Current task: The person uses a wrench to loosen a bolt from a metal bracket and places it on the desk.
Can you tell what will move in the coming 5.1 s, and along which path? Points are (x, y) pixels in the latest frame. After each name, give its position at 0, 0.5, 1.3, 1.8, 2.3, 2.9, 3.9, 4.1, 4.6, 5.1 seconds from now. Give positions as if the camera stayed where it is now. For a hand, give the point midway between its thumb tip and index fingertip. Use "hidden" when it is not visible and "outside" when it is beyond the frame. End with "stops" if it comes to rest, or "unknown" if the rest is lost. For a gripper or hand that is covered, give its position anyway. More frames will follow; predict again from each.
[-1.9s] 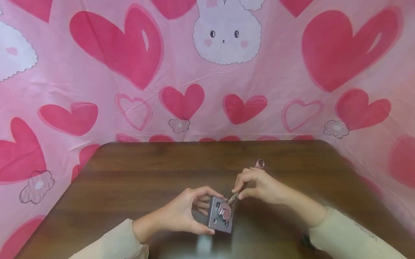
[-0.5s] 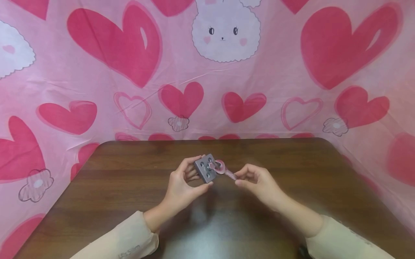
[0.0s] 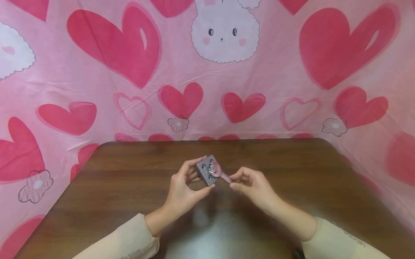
silver combination wrench: (239, 188) (242, 187) (241, 190) (242, 190) (252, 183) (263, 174) stops
square gray metal bracket with holes: (208, 170) (210, 180) (215, 212) (215, 213) (208, 206) (202, 193) (206, 180) (206, 178) (207, 181) (211, 183)
silver hex bolt: (210, 170) (212, 179) (216, 211) (216, 211) (210, 205) (202, 193) (206, 180) (206, 179) (207, 182) (207, 184)
left hand: (208, 175) (209, 184) (213, 214) (212, 214) (206, 208) (200, 194) (203, 182) (203, 180) (206, 182) (212, 184)
right hand: (230, 185) (231, 187) (233, 200) (234, 200) (241, 190) (250, 179) (250, 179) (251, 180) (249, 177) (234, 185)

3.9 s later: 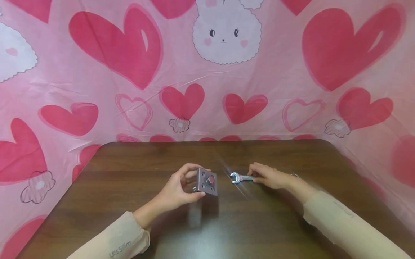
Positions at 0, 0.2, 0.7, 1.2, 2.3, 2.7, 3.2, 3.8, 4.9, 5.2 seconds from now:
square gray metal bracket with holes: (207, 182) (207, 180) (208, 183) (212, 185) (220, 182) (219, 182) (220, 183) (220, 183) (219, 185) (221, 186)
silver hex bolt: (207, 182) (207, 181) (208, 183) (208, 186) (213, 184) (214, 184) stops
left hand: (204, 184) (204, 182) (207, 184) (213, 186) (223, 185) (224, 185) (223, 186) stops
right hand: (252, 181) (252, 181) (251, 179) (235, 187) (225, 181) (226, 183) stops

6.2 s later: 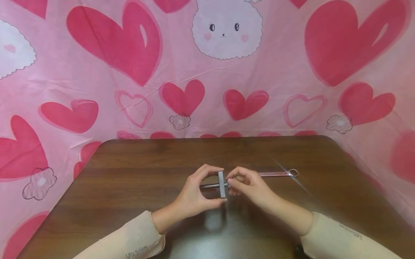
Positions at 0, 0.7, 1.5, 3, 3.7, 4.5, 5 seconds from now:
right hand: (227, 183) (226, 190) (226, 188) (227, 193) stops

